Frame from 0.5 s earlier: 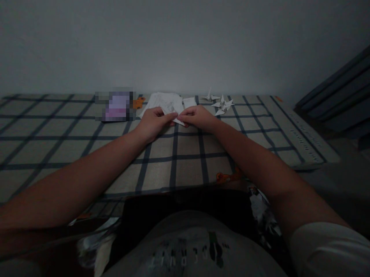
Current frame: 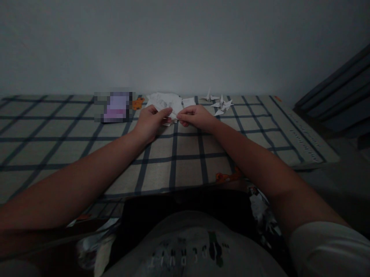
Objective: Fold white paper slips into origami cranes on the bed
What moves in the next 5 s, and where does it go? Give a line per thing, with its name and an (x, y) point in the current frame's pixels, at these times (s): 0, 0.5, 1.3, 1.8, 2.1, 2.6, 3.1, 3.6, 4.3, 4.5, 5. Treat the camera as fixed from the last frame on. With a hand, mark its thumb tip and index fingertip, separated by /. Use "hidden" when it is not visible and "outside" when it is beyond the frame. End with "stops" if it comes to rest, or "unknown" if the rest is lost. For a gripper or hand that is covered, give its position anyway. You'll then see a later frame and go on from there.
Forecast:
white paper crane in progress: (173, 116) (175, 117) (175, 116) (173, 117) (178, 116) (176, 118) (175, 116) (174, 115) (176, 116) (176, 121) (175, 124)
right hand: (176, 117)/(178, 120) (178, 116)/(180, 119) (176, 113)/(183, 118) (179, 116)/(184, 119) (183, 112)/(187, 115) (174, 125)/(175, 119) (178, 120)/(178, 119) (180, 118)/(183, 118) (180, 117)/(179, 117) (180, 116)/(180, 114) (181, 116)/(181, 114)

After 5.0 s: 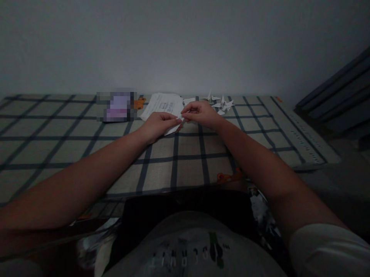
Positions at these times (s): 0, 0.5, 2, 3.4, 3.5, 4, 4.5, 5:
white paper crane in progress: (176, 125) (176, 123) (180, 126) (180, 120) stops
left hand: (183, 121)/(180, 125) (181, 118)/(178, 121) (183, 124)/(183, 125) (178, 119)/(178, 122) (178, 119)/(178, 123) (179, 117)/(176, 120) (178, 115)/(174, 120) (180, 115)/(176, 115)
right hand: (182, 117)/(183, 114) (181, 115)/(183, 119) (182, 113)/(188, 117) (180, 118)/(184, 121) (180, 118)/(185, 121) (178, 115)/(184, 122) (178, 111)/(184, 118) (176, 116)/(181, 116)

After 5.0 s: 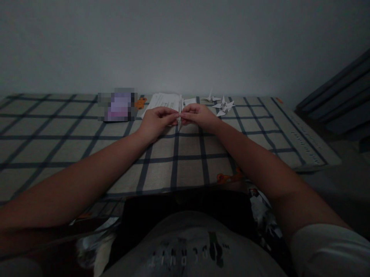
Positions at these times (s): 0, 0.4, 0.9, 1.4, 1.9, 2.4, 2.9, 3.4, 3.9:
left hand: (181, 115)/(177, 116) (181, 119)/(180, 118) (181, 119)/(179, 119) (179, 118)/(176, 114) (178, 117)/(175, 114) (179, 118)/(176, 112) (179, 117)/(176, 112) (179, 119)/(175, 114) (179, 116)/(167, 112)

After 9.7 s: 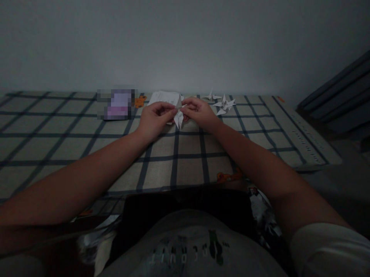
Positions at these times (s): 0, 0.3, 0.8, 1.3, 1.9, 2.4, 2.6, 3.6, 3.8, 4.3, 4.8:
left hand: (178, 112)/(174, 110) (175, 113)/(174, 111) (179, 114)/(176, 111) (180, 115)/(175, 110) (175, 110)/(162, 104) (179, 111)/(165, 105) (179, 111)/(165, 105) (183, 117)/(176, 116) stops
right hand: (179, 110)/(179, 108) (181, 112)/(178, 111) (181, 114)/(179, 112) (180, 115)/(177, 108) (180, 116)/(171, 111) (180, 109)/(180, 94) (180, 109)/(179, 93) (181, 104)/(184, 108) (182, 102)/(185, 107) (180, 109)/(183, 106) (182, 112)/(183, 111)

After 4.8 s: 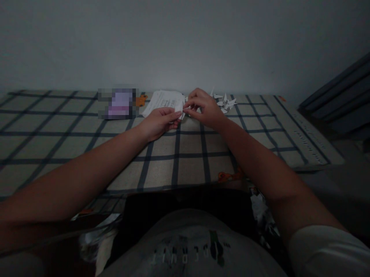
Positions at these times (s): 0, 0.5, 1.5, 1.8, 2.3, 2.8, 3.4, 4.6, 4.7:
left hand: (184, 113)/(178, 117) (181, 107)/(175, 113) (180, 108)/(173, 114) (182, 113)/(177, 118) (183, 113)/(176, 113) (179, 110)/(175, 113) (178, 112)/(173, 110) (178, 106)/(171, 102) (178, 108)/(171, 103)
right hand: (183, 111)/(185, 110) (181, 111)/(183, 115) (182, 113)/(181, 116) (182, 105)/(183, 105) (183, 112)/(187, 112) (181, 113)/(185, 115) (183, 111)/(182, 98) (184, 103)/(184, 99) (184, 105)/(184, 101)

